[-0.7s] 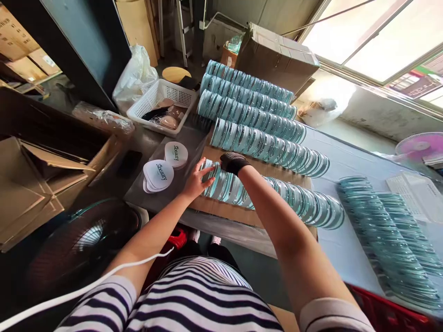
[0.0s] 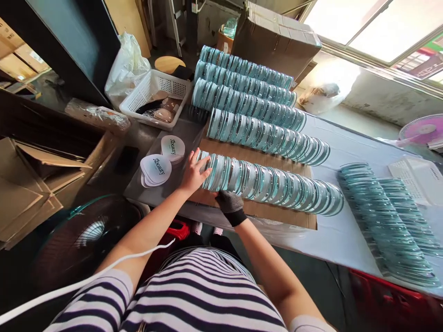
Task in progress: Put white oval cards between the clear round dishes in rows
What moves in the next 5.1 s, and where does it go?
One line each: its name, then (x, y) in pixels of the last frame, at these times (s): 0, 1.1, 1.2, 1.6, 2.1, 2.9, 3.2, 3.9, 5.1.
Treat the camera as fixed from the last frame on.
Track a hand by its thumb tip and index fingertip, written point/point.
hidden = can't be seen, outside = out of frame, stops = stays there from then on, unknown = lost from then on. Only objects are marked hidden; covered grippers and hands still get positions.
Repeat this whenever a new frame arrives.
left hand: (211, 169)/(211, 158) (226, 182)/(229, 166) (227, 181)/(230, 165) (242, 186)/(247, 170) (240, 186)/(244, 170) (254, 191)/(259, 174) (252, 192)/(259, 175) (267, 195)/(274, 178) (282, 201)/(287, 183)
right hand: (219, 189)/(220, 192) (224, 202)/(223, 202) (229, 198)/(229, 199) (249, 165)/(248, 162) (241, 200)/(239, 197) (261, 182)/(259, 182) unknown

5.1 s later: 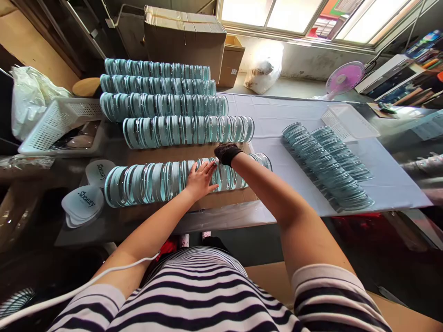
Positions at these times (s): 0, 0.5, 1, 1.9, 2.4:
left hand: (217, 184)/(218, 165) (217, 185)/(217, 166) (230, 181)/(228, 161) (237, 180)/(235, 161) (245, 180)/(243, 160)
right hand: (220, 158)/(220, 156) (225, 194)/(224, 193) (237, 160)/(236, 158) (250, 176)/(248, 175) (246, 162)/(245, 162)

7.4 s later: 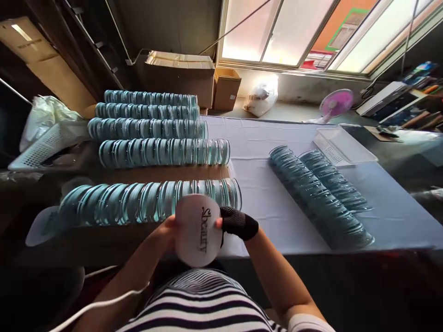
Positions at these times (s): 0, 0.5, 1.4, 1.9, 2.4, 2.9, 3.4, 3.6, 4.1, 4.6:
stack of white oval cards: (199, 230) (211, 223) (192, 205) (232, 169) (231, 169) (233, 170) (218, 177) (214, 165) stops
white oval card: hidden hidden (219, 203) (242, 216) (238, 200) hidden hidden hidden hidden hidden
white oval card: hidden hidden hidden hidden hidden hidden (250, 177) (240, 216) (231, 202) hidden
left hand: (187, 220)/(191, 218) (203, 221)/(207, 215) (194, 205)/(194, 197) (227, 170)/(228, 164) (226, 171)/(226, 165) (228, 173)/(223, 163) (218, 178)/(214, 171) (211, 168)/(209, 163) stops
right hand: (211, 216)/(207, 215) (225, 215)/(222, 213) (224, 212)/(223, 212) (249, 219)/(249, 222) (238, 207)/(238, 208) (242, 195)/(240, 196) (249, 193)/(247, 191) (248, 221)/(250, 225) (225, 210)/(227, 211) (222, 208)/(222, 209)

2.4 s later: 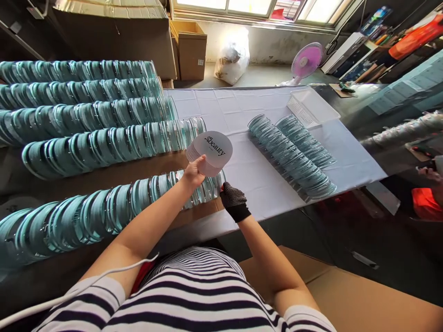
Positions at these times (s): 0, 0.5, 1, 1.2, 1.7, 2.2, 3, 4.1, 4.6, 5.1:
stack of white oval cards: (210, 152) (212, 153) (197, 165) (190, 151) (191, 154) (193, 155) (178, 167) (170, 161) (170, 163) (153, 185)
white oval card: hidden hidden (231, 158) (227, 200) (216, 186) hidden hidden hidden hidden hidden
white oval card: hidden hidden hidden hidden hidden hidden (191, 161) (193, 187) hidden hidden
left hand: (205, 156)/(204, 148) (207, 157)/(200, 147) (197, 167)/(191, 158) (187, 156)/(183, 149) (187, 157)/(185, 151) (189, 158)/(185, 151) (182, 172)/(177, 162) (167, 166)/(163, 160) (166, 166)/(161, 159) (158, 186)/(153, 177)
right hand: (224, 190)/(224, 191) (226, 178)/(224, 179) (233, 175)/(230, 173) (236, 204)/(238, 205) (211, 197)/(213, 197) (208, 195)/(208, 195) (198, 172)/(204, 156) (196, 200)/(197, 199) (190, 193)/(190, 191) (183, 188)/(185, 183)

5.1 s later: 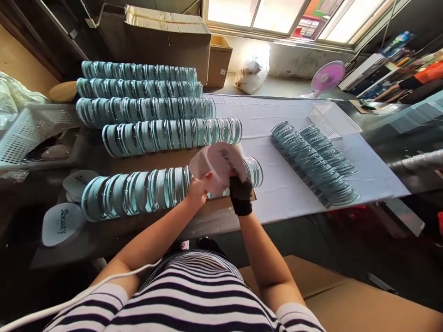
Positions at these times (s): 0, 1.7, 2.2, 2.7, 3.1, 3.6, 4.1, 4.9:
stack of white oval cards: (206, 169) (201, 152) (201, 150) (203, 155) (189, 168) (185, 151) (185, 153) (186, 155)
white oval card: hidden hidden hidden hidden (202, 164) (219, 196) (203, 186) hidden
left hand: (212, 169)/(205, 163) (200, 156)/(195, 150) (201, 155)/(196, 149) (201, 160)/(196, 153) (193, 172)/(189, 165) (185, 154)/(180, 149) (183, 157)/(180, 151) (187, 159)/(181, 154)
right hand: (234, 173)/(231, 171) (216, 180)/(209, 185) (218, 182)/(212, 178) unknown

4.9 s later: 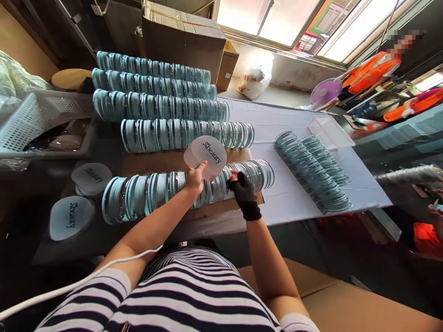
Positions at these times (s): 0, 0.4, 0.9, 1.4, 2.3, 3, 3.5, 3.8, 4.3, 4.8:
stack of white oval cards: (206, 157) (201, 166) (188, 155) (187, 156) (185, 169) (168, 157) (167, 157) (168, 158) (169, 161) (165, 159)
white oval card: hidden (213, 164) (206, 202) hidden hidden hidden hidden hidden hidden hidden
white oval card: hidden hidden hidden hidden (196, 164) (189, 201) (186, 195) hidden hidden hidden
left hand: (207, 162)/(200, 155) (204, 170)/(201, 167) (187, 159)/(182, 153) (186, 159)/(182, 154) (190, 172)/(186, 166) (166, 160)/(162, 156) (166, 160)/(162, 156) (166, 161)/(162, 156) (166, 163)/(163, 158) (162, 163)/(162, 158)
right hand: (227, 177)/(226, 175) (218, 176)/(217, 172) (210, 216)/(210, 209) (205, 199)/(205, 201) (204, 175)/(208, 158) (192, 216)/(191, 206) (192, 205)/(193, 206) (184, 206)/(184, 207) (186, 190)/(183, 198) unknown

